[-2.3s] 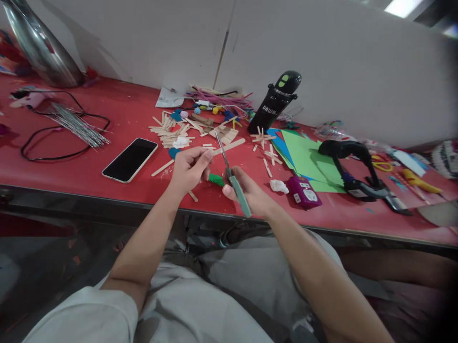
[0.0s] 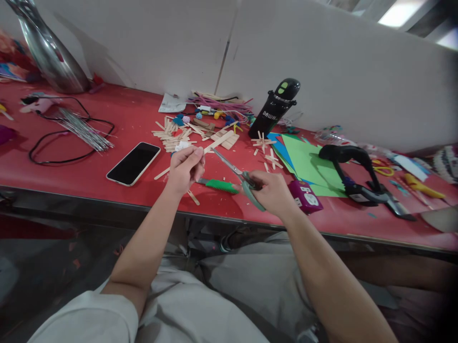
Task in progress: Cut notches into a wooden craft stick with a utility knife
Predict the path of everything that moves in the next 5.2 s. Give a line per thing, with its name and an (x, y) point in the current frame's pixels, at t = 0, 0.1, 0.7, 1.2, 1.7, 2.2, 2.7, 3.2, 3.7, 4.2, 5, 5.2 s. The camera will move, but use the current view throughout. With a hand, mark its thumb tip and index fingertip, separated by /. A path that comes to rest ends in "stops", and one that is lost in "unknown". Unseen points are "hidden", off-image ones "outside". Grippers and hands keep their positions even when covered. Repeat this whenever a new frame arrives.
wooden craft stick: (217, 143) (217, 143) (204, 130) (215, 139) (219, 142) (219, 142) (219, 142) (218, 146) (216, 138) (219, 143) (230, 150) (233, 152)
left hand: (208, 146)/(202, 165) (208, 146)/(200, 166) (199, 139)/(196, 156) (209, 143)/(207, 158) (213, 145)/(209, 159) (214, 146)/(209, 160) (214, 147)/(207, 162) (209, 149)/(197, 167) (208, 144)/(205, 159) (213, 146)/(210, 161) (222, 153)/(214, 167) (225, 155)/(214, 168)
right hand: (229, 185)/(255, 190) (229, 185)/(255, 190) (230, 185)/(254, 187) (228, 185)/(255, 189) (229, 187)/(257, 190) (228, 185)/(254, 191) (228, 186)/(256, 191) (229, 189)/(256, 193) (229, 188)/(251, 189) (228, 188)/(253, 192) (225, 189)/(247, 190) (223, 188)/(245, 189)

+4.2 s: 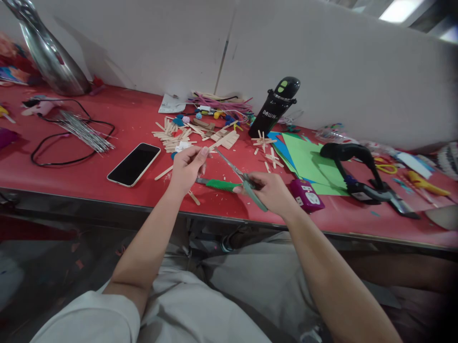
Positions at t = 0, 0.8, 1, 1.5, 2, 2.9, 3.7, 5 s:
wooden craft stick: (219, 143) (230, 150) (233, 151) (234, 154) (233, 153) (234, 157) stops
left hand: (213, 146)/(210, 161) (221, 153)/(214, 167) (224, 154)/(215, 168) (226, 156)/(214, 170) (225, 158)/(213, 173) (225, 161)/(210, 178) stops
right hand: (229, 188)/(254, 192) (225, 188)/(248, 189) (224, 188)/(245, 189) (222, 188)/(246, 190) (220, 186)/(245, 192) (216, 192)/(239, 189) (213, 200)/(235, 186) (219, 191)/(242, 188)

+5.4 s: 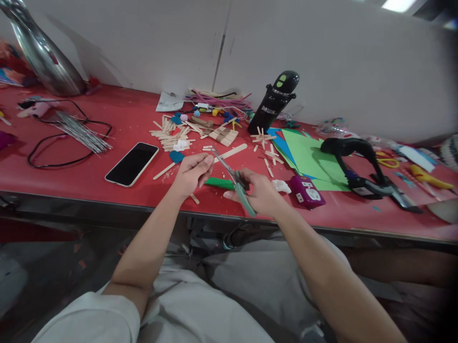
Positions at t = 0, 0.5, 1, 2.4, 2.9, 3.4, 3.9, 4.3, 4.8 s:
green-handled scissors: (236, 182) (239, 180) (237, 180) (233, 179) (234, 182) (233, 180) (234, 178) (250, 169) (241, 158)
wooden craft stick: (230, 153) (227, 150) (229, 150) (228, 151) (231, 154) (230, 154) (218, 142) (210, 135) (237, 158)
left hand: (217, 154)/(207, 175) (215, 153)/(206, 172) (219, 154)/(210, 173) (219, 155)/(207, 175) (221, 156)/(208, 178) (220, 155)/(206, 177) (211, 146)/(204, 166) (203, 141)/(202, 159) (232, 160)/(218, 176)
right hand: (218, 194)/(240, 187) (222, 190)/(243, 186) (219, 189)/(240, 186) (216, 190)/(236, 188) (216, 192)/(233, 185) (215, 190)/(233, 188) (219, 186)/(239, 186) (247, 173)/(256, 171) (233, 163)/(228, 166)

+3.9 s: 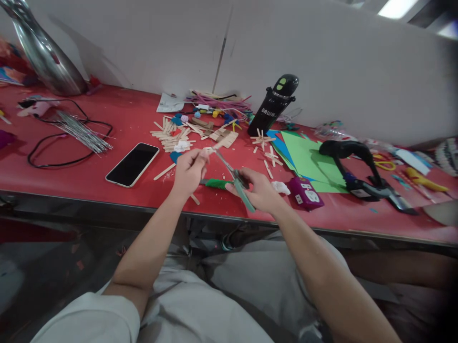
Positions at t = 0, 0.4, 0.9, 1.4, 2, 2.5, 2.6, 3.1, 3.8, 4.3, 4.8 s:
green-handled scissors: (236, 179) (250, 170) (239, 158) stops
wooden craft stick: (220, 144) (211, 136) (238, 160) (241, 163) (241, 167) (240, 165) (240, 165) (243, 162) (241, 164) (241, 165) (237, 169)
left hand: (213, 147)/(206, 167) (205, 142)/(203, 160) (233, 161)/(219, 178) (236, 165)/(218, 184) (238, 169)/(217, 189) (235, 166)/(213, 189) (234, 166)/(212, 190) (237, 167)/(222, 184) (229, 167)/(231, 164) (229, 169)/(232, 166) (228, 170)/(233, 168)
right hand: (219, 187)/(240, 187) (247, 174)/(256, 172) (234, 164)/(229, 167) (229, 169)/(229, 175) (228, 173)/(229, 179) (228, 173)/(226, 177) (228, 173)/(226, 177) (230, 168)/(229, 173) (232, 164)/(234, 170) (232, 169)/(235, 168) (231, 172)/(235, 169)

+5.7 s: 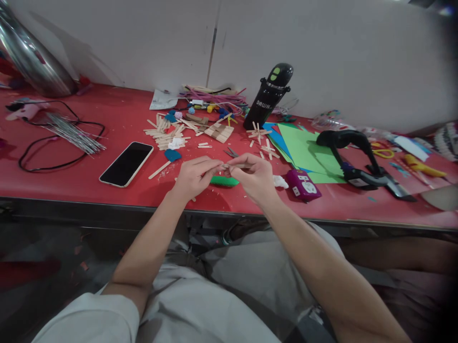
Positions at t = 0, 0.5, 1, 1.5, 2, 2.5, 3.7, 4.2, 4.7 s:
green-handled scissors: (232, 153) (232, 153) (232, 153) (232, 153) (245, 168) (245, 168) (234, 180) (231, 176) (231, 176)
wooden craft stick: (229, 167) (233, 164) (233, 165) (233, 164) (221, 150) (217, 148) (213, 139) (227, 149) (227, 149)
left hand: (221, 167)/(226, 167) (221, 166)/(228, 164) (222, 167)/(228, 165) (224, 165)/(226, 167) (210, 149)/(206, 166) (207, 144)/(205, 163) (206, 145)/(201, 148) (220, 155)/(214, 156) (220, 157)/(215, 160)
right hand: (226, 169)/(228, 165) (225, 166)/(228, 162) (228, 169)/(228, 163) (225, 167)/(225, 160) (255, 173)/(257, 170) (251, 181)/(257, 179) (220, 187)/(240, 188) (216, 180)/(235, 184) (216, 181)/(233, 184)

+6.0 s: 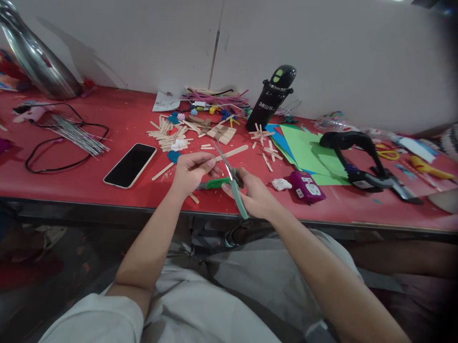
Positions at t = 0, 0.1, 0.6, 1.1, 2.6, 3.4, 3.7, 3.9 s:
green-handled scissors: (233, 181) (233, 181) (234, 182) (233, 182) (234, 177) (237, 168) (253, 160) (247, 164)
wooden craft stick: (231, 153) (231, 153) (231, 155) (232, 156) (229, 150) (210, 135) (217, 142) (221, 143)
left hand: (223, 161)/(217, 165) (223, 161)/(217, 165) (222, 164)/(216, 167) (223, 164)/(217, 168) (222, 160)/(216, 163) (204, 145)/(200, 152) (213, 152)/(207, 157) (217, 154)/(209, 159)
right hand: (217, 185)/(232, 185) (217, 185)/(232, 185) (219, 187)/(234, 187) (229, 193)/(235, 189) (217, 186)/(236, 184) (223, 179)/(240, 175) (249, 164)/(258, 162) (247, 156)/(249, 152)

